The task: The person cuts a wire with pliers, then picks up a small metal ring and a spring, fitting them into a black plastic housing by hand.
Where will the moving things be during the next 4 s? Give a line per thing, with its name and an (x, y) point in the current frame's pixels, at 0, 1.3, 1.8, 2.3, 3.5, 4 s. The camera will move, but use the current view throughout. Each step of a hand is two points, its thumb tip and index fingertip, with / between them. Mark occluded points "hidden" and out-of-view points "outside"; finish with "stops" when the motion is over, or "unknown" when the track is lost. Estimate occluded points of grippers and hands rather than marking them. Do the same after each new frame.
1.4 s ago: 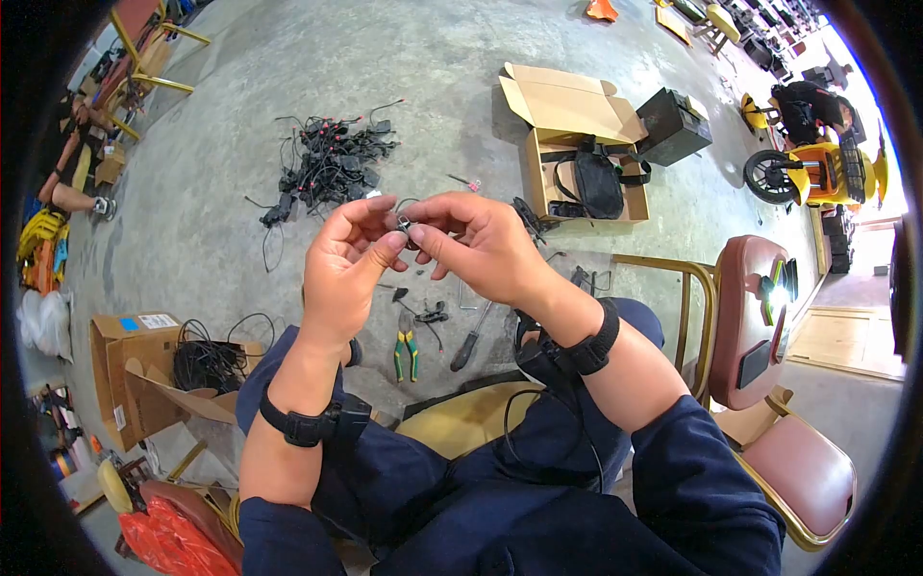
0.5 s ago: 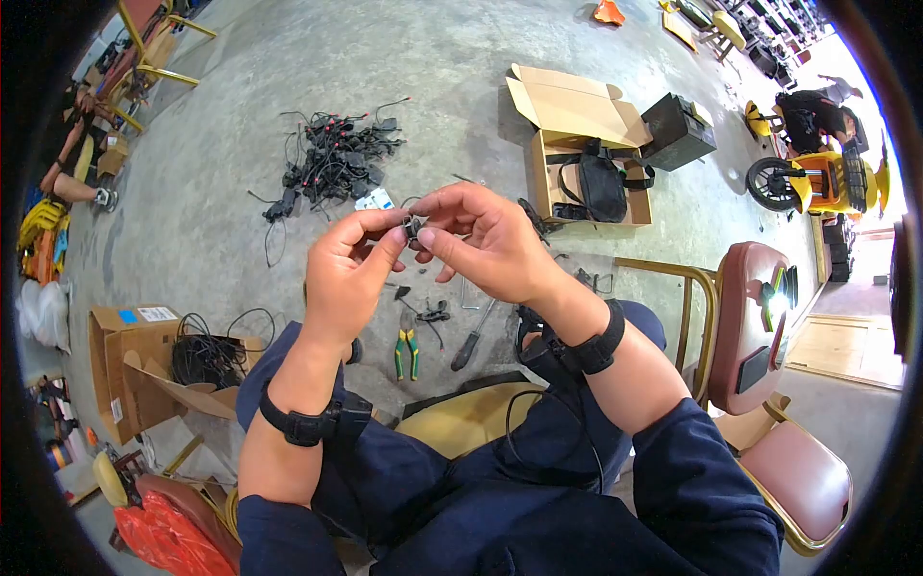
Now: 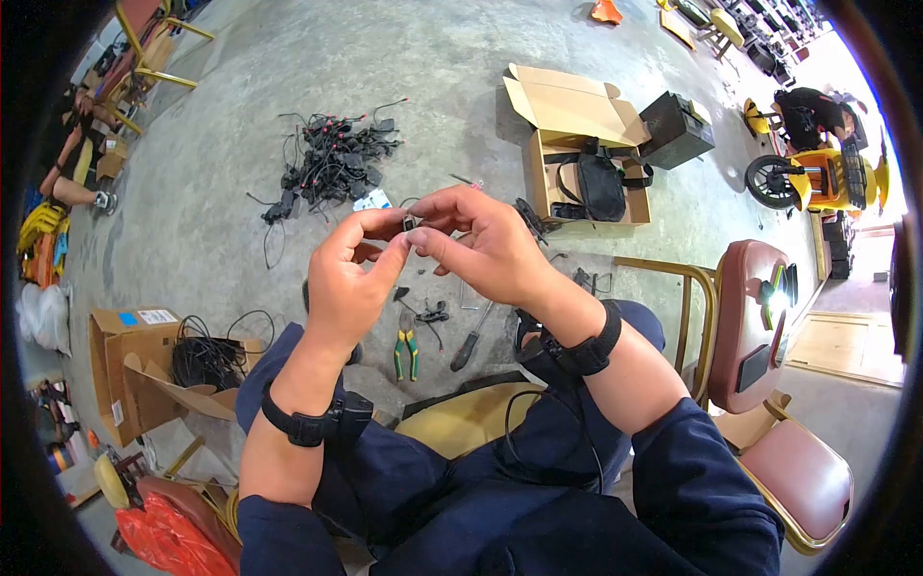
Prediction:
left hand: (404, 240)/(402, 214) (406, 248)/(406, 229) (406, 240)/(402, 225) (406, 237)/(403, 226) (409, 252)/(404, 242) (413, 254)/(409, 240)
right hand: (422, 236)/(418, 209) (421, 237)/(410, 229) (421, 230)/(420, 228) (423, 224)/(421, 225) (430, 233)/(424, 246) (428, 239)/(421, 245)

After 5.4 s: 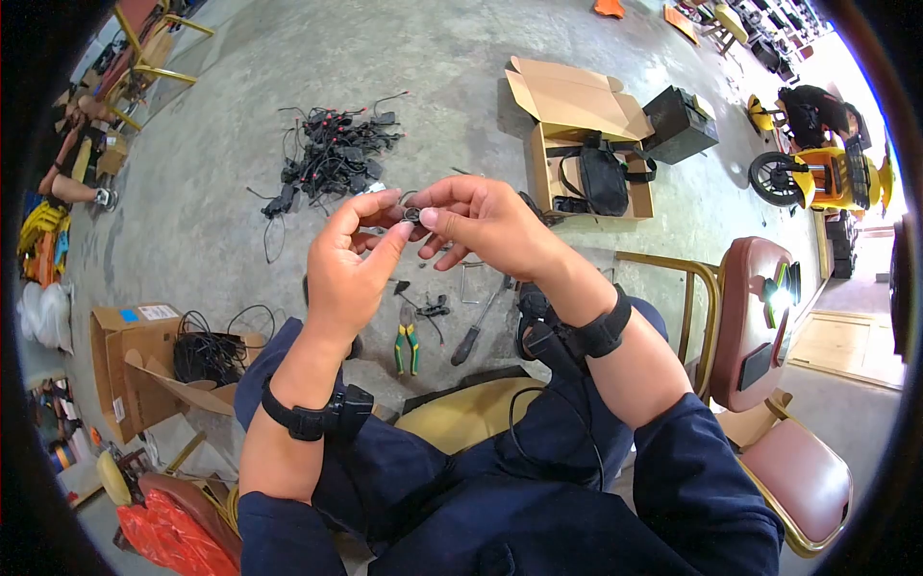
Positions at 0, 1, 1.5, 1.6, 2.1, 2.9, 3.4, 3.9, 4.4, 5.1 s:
left hand: (407, 230)/(397, 197) (406, 228)/(395, 194) (400, 230)/(391, 193) (402, 231)/(392, 194) (407, 230)/(398, 197) (394, 230)/(384, 186) (399, 229)/(394, 190) (401, 225)/(396, 212) (399, 212)/(396, 209) (399, 215)/(396, 214)
right hand: (426, 215)/(413, 207) (426, 223)/(417, 204) (425, 229)/(415, 213) (424, 227)/(414, 211) (427, 227)/(420, 204) (416, 226)/(418, 210) (412, 220)/(409, 221) (423, 203)/(405, 227) (421, 208)/(400, 223) (418, 204)/(411, 219)

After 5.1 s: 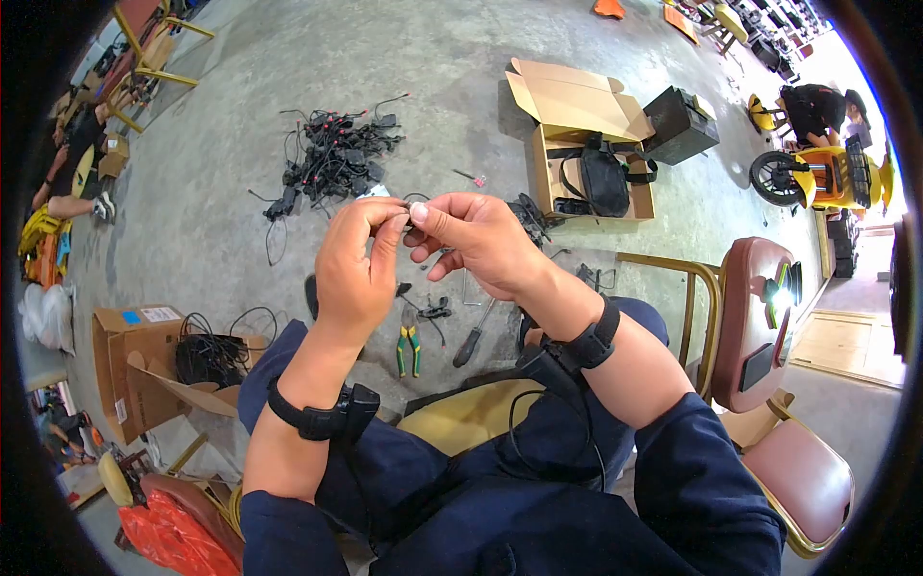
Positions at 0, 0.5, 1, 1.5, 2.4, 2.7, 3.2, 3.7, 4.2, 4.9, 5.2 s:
left hand: (400, 218)/(396, 218) (391, 208)/(395, 207) (384, 213)/(386, 210) (378, 209)/(390, 217) (397, 218)/(391, 220) (397, 218)/(399, 224) (393, 218)/(394, 225) (386, 215)/(393, 218) (412, 228)/(410, 211) stops
right hand: (419, 208)/(411, 222) (411, 212)/(407, 218) (411, 211)/(404, 217) (405, 228)/(409, 230) (413, 236)/(430, 211) (418, 241)/(431, 226) (421, 236)/(432, 215) (420, 214)/(417, 217) (422, 221)/(427, 222) (424, 212)/(426, 220) (420, 213)/(424, 220)

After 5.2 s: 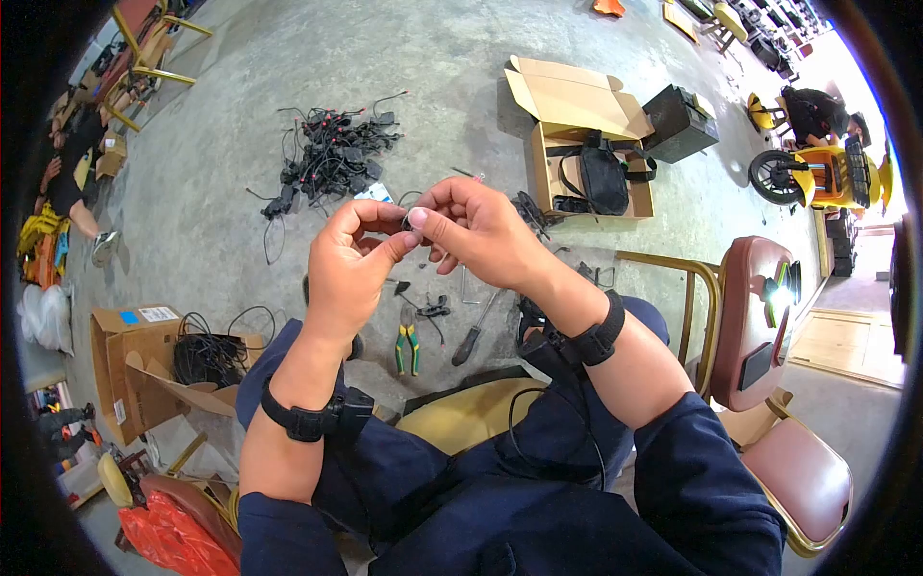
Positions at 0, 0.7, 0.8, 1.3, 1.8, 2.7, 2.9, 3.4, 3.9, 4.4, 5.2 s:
left hand: (412, 234)/(401, 216) (406, 226)/(400, 214) (404, 228)/(400, 217) (404, 223)/(399, 210) (401, 226)/(399, 210) (392, 214)/(390, 205) (396, 215)/(394, 208) (408, 222)/(398, 215) (407, 215)/(397, 220) (398, 216)/(394, 223) (407, 221)/(397, 213)

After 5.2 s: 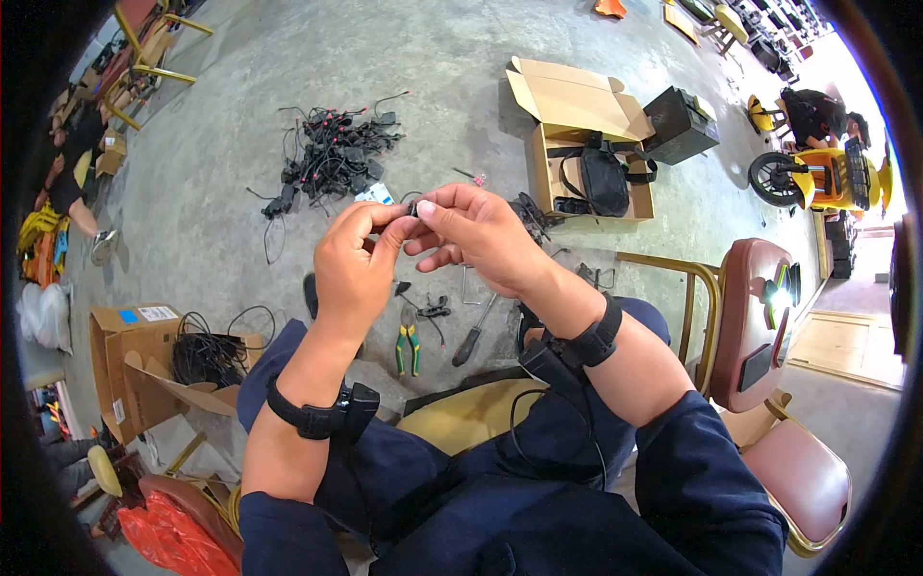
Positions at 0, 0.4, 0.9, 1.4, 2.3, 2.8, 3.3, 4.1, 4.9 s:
small black plastic housing with wire: (412, 210) (416, 210) (417, 215) (410, 222) (416, 220) (417, 228) (412, 225) stops
right hand: (426, 205)/(416, 209) (428, 206)/(417, 212) (427, 206)/(417, 214) (421, 215)/(414, 215) (425, 210)/(421, 215) (426, 219)/(440, 221) (423, 230)/(432, 219) (436, 219)/(444, 208) (437, 223)/(430, 207)

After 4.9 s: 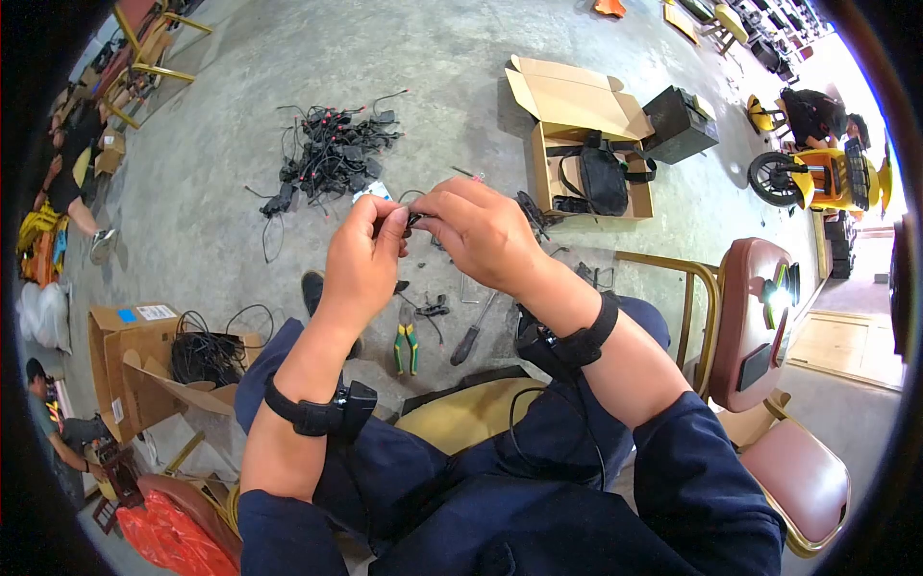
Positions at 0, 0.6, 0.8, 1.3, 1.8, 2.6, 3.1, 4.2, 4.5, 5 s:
left hand: (404, 212)/(401, 220) (394, 205)/(396, 204) (399, 210)/(393, 203) (399, 208)/(399, 193) (389, 202)/(400, 194) (398, 202)/(400, 196) (399, 205)/(396, 202) (408, 208)/(403, 202) (394, 199)/(399, 202) (394, 205)/(397, 212)
right hand: (435, 221)/(428, 205) (427, 214)/(433, 196) (423, 216)/(429, 199) (425, 203)/(424, 202) (422, 202)/(419, 200) (420, 211)/(425, 202) (416, 214)/(419, 212) (429, 204)/(418, 211) (430, 190)/(427, 197) (420, 220)/(436, 215)

